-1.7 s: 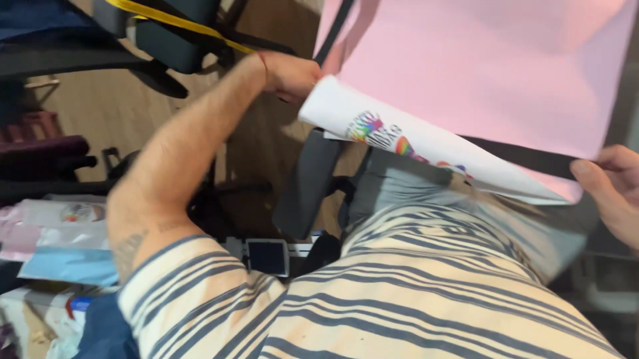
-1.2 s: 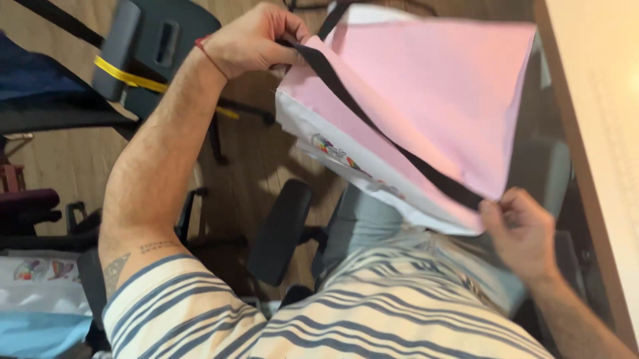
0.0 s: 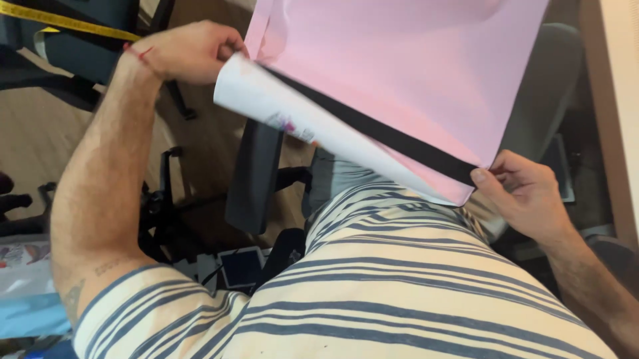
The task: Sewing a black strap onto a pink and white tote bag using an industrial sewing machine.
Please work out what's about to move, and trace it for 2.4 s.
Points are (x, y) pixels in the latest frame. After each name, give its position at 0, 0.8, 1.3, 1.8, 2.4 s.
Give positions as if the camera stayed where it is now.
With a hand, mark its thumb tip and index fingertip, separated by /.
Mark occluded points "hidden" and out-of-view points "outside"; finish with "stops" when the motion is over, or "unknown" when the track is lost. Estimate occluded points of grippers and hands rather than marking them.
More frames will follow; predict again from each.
pink and white tote bag: (384, 85) (386, 75) (372, 65) (380, 51) (384, 55)
long black strap: (364, 125) (338, 117) (343, 80) (420, 31) (367, 30)
left hand: (238, 78)/(243, 63) (267, 66)/(250, 67) unknown
right hand: (475, 177)/(473, 179) (432, 190)/(429, 189) (348, 195)/(348, 202) (377, 99)/(387, 112) (362, 139)/(363, 141)

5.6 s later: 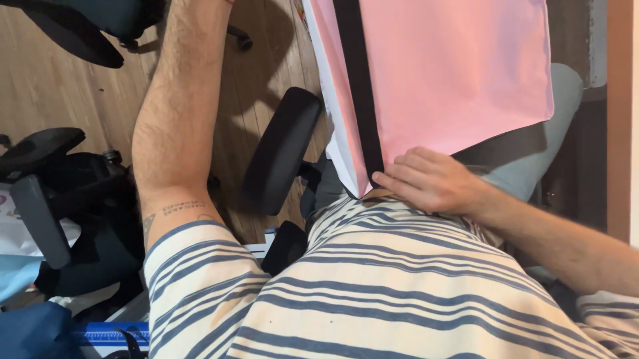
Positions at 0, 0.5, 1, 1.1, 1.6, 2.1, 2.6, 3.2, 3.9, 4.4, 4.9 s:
pink and white tote bag: (429, 70) (444, 81) (448, 63) (443, 61) (474, 82) (482, 100) (486, 99) (484, 100) (479, 93) (456, 90) (451, 93)
long black strap: (351, 40) (362, 49) (362, 18) (366, 15) (422, 6) (446, 15) (455, 11) (465, 21) (448, 16) (441, 14) (436, 12)
right hand: (393, 195)/(378, 174) (397, 196)/(389, 185) (409, 191)/(407, 181) (426, 150)/(429, 124) outside outside outside outside outside outside outside

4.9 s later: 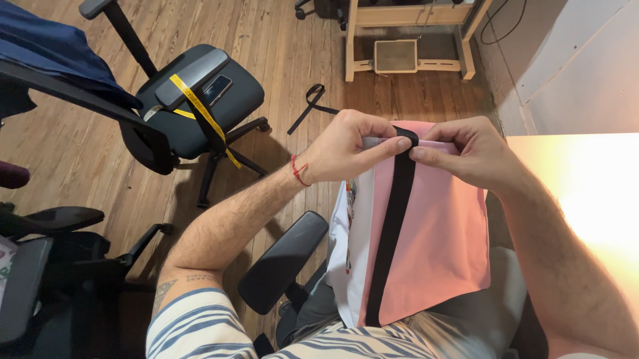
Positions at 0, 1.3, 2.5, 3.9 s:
long black strap: (401, 184) (391, 183) (389, 179) (383, 184)
left hand: (403, 145)/(397, 149) (393, 144)/(385, 150) (391, 141)/(380, 146) (384, 146)/(379, 151)
right hand: (419, 154)/(414, 151) (407, 153)/(402, 153) (421, 144)/(417, 145) (405, 125)/(399, 126)

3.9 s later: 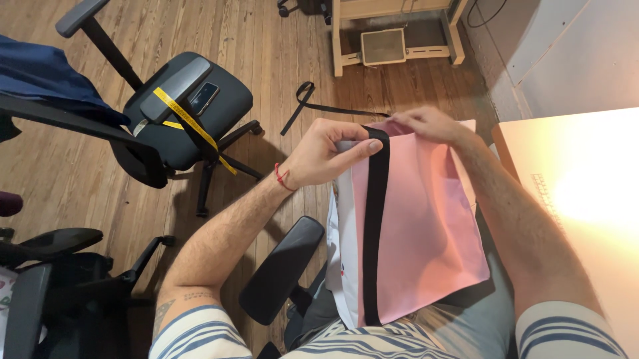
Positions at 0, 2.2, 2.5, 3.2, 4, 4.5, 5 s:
pink and white tote bag: (409, 227) (507, 286) (517, 329) outside outside outside outside
long black strap: (377, 184) (550, 232) (555, 258) (580, 332) (578, 315) (593, 301) (597, 300)
left hand: (375, 146)/(370, 150) (625, 190)/(589, 197) outside/(617, 232) outside/(630, 319) (631, 305)/(627, 303) (621, 294)/(611, 286) (623, 291)/(615, 283)

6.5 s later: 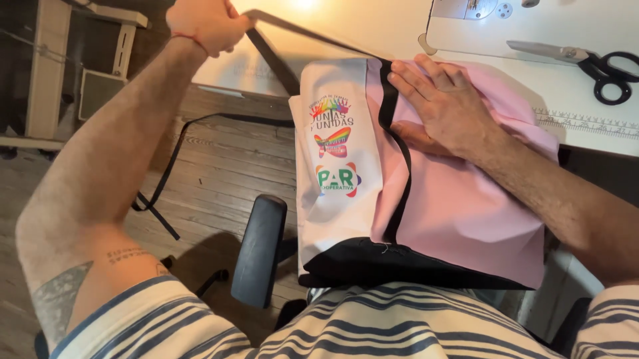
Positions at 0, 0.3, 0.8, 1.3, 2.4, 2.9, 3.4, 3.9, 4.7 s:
pink and white tote bag: (419, 175) (425, 173) (417, 169) (417, 157) (425, 140) (430, 162) (421, 183) (420, 174) (420, 176)
long black strap: (385, 85) (388, 79) (390, 72) (394, 70) (389, 87) (391, 70) (392, 95) stops
left hand: (255, 20)/(229, 22) outside/(218, 14) outside/(178, 10) outside outside outside (377, 126)/(381, 90) (375, 126)/(384, 81) (385, 79)/(386, 70)
right hand: (398, 130)/(394, 76) (395, 129)/(396, 75) (392, 129)/(392, 76) (397, 125)/(395, 68) (395, 134)/(396, 76) (401, 135)/(402, 77) (399, 137)/(398, 79) (393, 142)/(397, 79) (396, 137)/(398, 80)

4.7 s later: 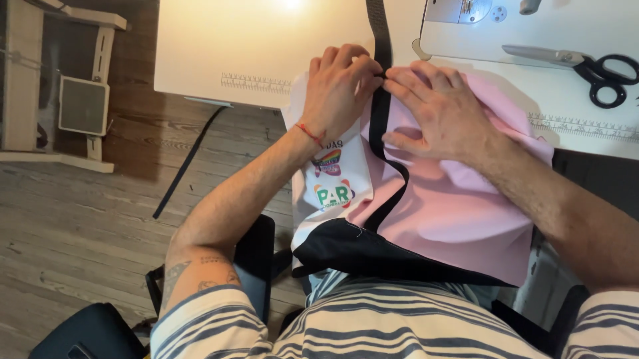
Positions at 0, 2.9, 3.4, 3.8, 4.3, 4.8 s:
pink and white tote bag: (414, 179) (377, 217) (393, 180) (402, 161) (431, 171) (476, 161)
long black strap: (380, 100) (311, 186) (323, 133) (328, 107) (393, 95) (446, 53)
left hand: (376, 82)/(376, 73) (304, 325)/(319, 308) unknown

